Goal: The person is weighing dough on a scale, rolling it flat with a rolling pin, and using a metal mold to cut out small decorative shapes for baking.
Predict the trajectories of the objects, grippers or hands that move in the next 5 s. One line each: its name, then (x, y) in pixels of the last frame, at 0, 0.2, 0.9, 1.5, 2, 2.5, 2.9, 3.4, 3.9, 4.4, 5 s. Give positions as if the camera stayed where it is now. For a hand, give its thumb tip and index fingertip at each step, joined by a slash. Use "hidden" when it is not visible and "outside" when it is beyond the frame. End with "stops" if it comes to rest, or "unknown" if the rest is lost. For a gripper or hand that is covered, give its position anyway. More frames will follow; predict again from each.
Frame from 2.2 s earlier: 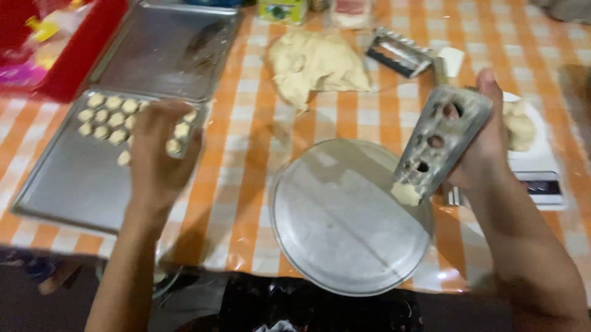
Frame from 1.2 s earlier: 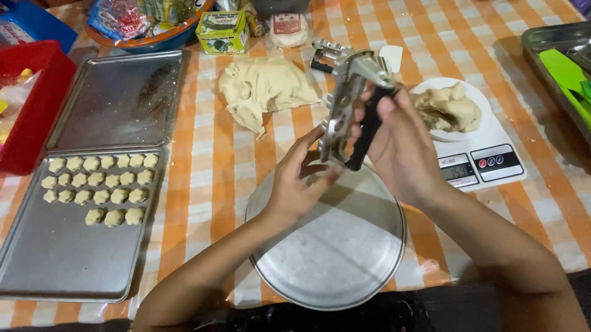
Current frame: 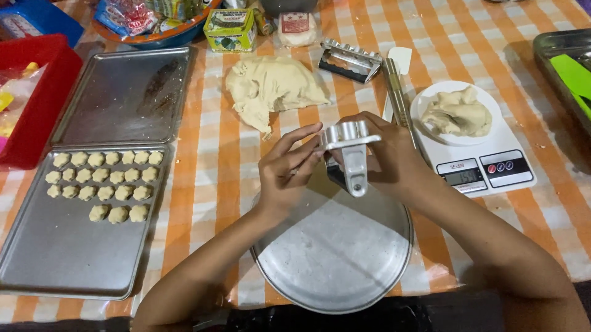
metal flower mold with black handle: (351, 155) (352, 171) (387, 218) (409, 261) (418, 255) (377, 230) (357, 222) (326, 218) (314, 212) (314, 209) (314, 193)
small flower-shaped dough piece: hidden hidden (331, 153) (353, 189) (350, 183) (340, 173) (331, 169) (325, 160) hidden hidden hidden
left hand: (323, 153)/(324, 140) (316, 159)/(316, 143) (331, 175)/(337, 167) (346, 209)/(357, 209) (347, 195)/(364, 205) (340, 196)/(349, 148) (332, 180)/(339, 153) (338, 179)/(339, 160) (333, 180)/(336, 167) (334, 181)/(337, 176) (329, 173)/(332, 158)
right hand: (337, 157)/(341, 134) (334, 165)/(332, 126) (362, 163)/(353, 132) (395, 175)/(381, 163) (417, 173)/(388, 168) (365, 148)/(369, 159) (352, 145)/(356, 151) (339, 143)/(357, 159) (326, 154)/(338, 157) (331, 168)/(335, 165) (352, 168)/(346, 163)

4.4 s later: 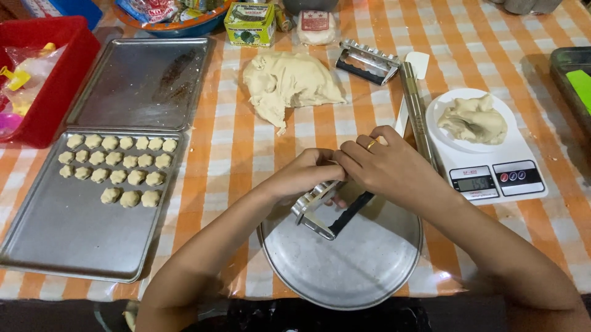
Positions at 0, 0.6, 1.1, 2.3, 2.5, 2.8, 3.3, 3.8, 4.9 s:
metal flower mold with black handle: (328, 205) (329, 188) (347, 145) (349, 148) (349, 150) (351, 152) (369, 170) (364, 166) (370, 149)
small flower-shaped dough piece: hidden hidden (336, 118) (328, 126) (328, 128) (331, 131) (348, 147) (345, 139) hidden
left hand: (350, 178)/(352, 174) (346, 169)/(348, 156) (354, 164)/(331, 109) (335, 141)/(318, 112) (337, 144)/(321, 114) (340, 148)/(318, 113) (353, 165)/(344, 126) (343, 149)/(342, 132) (343, 164)/(331, 135)
right hand: (347, 166)/(352, 162) (369, 166)/(364, 161) (368, 125)/(350, 118) (370, 128)/(352, 129) (370, 128)/(351, 129) (372, 129)/(354, 134) (370, 128)/(347, 143) (367, 123)/(348, 142) (386, 144)/(395, 128)

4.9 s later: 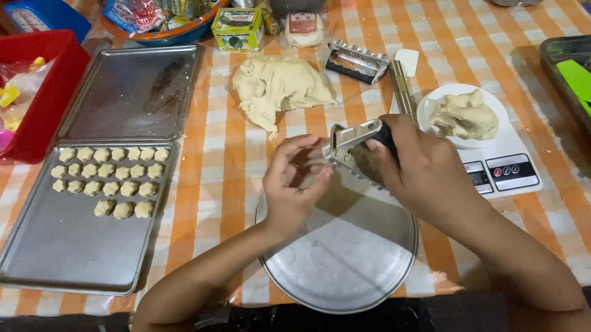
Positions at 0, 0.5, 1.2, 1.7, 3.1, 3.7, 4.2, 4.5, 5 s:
metal flower mold with black handle: (358, 152) (357, 146) (361, 147) (370, 159) (389, 136) (377, 186) (342, 209) (346, 213) (346, 214)
small flower-shaped dough piece: hidden hidden (330, 155) (331, 162) (321, 165) (265, 163) (65, 196) (62, 215) (81, 206)
left hand: (331, 168)/(318, 140) (329, 157)/(331, 137) (322, 154)/(327, 149) (320, 153)/(339, 154) (318, 146)/(344, 140) (259, 158)/(268, 145) (77, 197)/(70, 180) (66, 208)/(61, 207) (71, 193)/(77, 207)
right hand: (373, 146)/(382, 130) (367, 137)/(387, 132) (374, 136)/(390, 130) (369, 133)/(382, 136) (398, 93)/(376, 108) (355, 170)/(358, 174) (327, 202)/(335, 197) (323, 204)/(330, 203) (322, 203)/(329, 201)

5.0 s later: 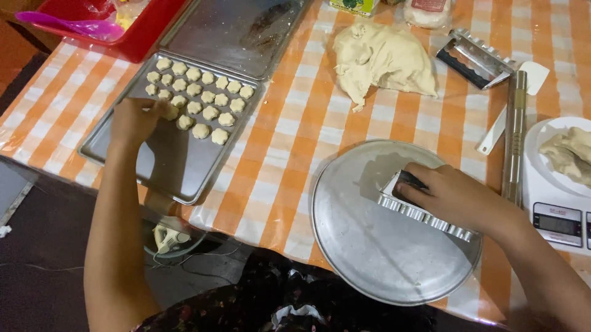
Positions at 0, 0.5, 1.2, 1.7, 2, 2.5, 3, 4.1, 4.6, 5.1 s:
metal flower mold with black handle: (417, 207) (418, 208) (460, 122) (467, 131) stops
smaller lump of dough: (567, 155) (567, 155) (567, 155) (567, 155) (564, 153) (574, 157) outside (408, 178) (398, 167) (405, 171)
steel rolling pin: (514, 140) (514, 140) (514, 140) (514, 140) (514, 140) (514, 140) (514, 140) (514, 140) (531, 153) outside
round metal plate: (397, 223) (397, 223) (397, 223) (402, 207) (394, 188) (392, 187) stops
left hand: (164, 98)/(164, 113) (177, 110)/(166, 115) (295, 173)/(304, 140) (399, 293)/(450, 248) (407, 266)/(438, 222) (409, 266)/(438, 222) (408, 270)/(445, 229) (409, 193)/(429, 169) (406, 216)/(431, 169) (404, 248)/(432, 210)
right hand: (397, 188)/(401, 189) (398, 187)/(403, 190) (462, 131)/(465, 115) (490, 116)/(500, 91) (549, 160)/(583, 125) (564, 158)/(578, 132) outside (526, 119)/(535, 127) (517, 130)/(537, 145) outside

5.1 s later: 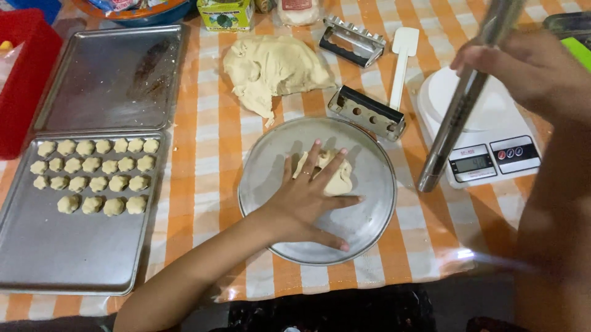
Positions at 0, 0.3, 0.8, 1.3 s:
steel rolling pin: (469, 92) (486, 99) (357, 131) (324, 166)
left hand: (348, 248)/(363, 199) (352, 212)/(353, 154) (288, 187)/(284, 169) (284, 178)/(276, 165)
right hand: (467, 52)/(456, 71) (530, 67)/(485, 71) (418, 108)/(412, 98) (373, 137)/(385, 152)

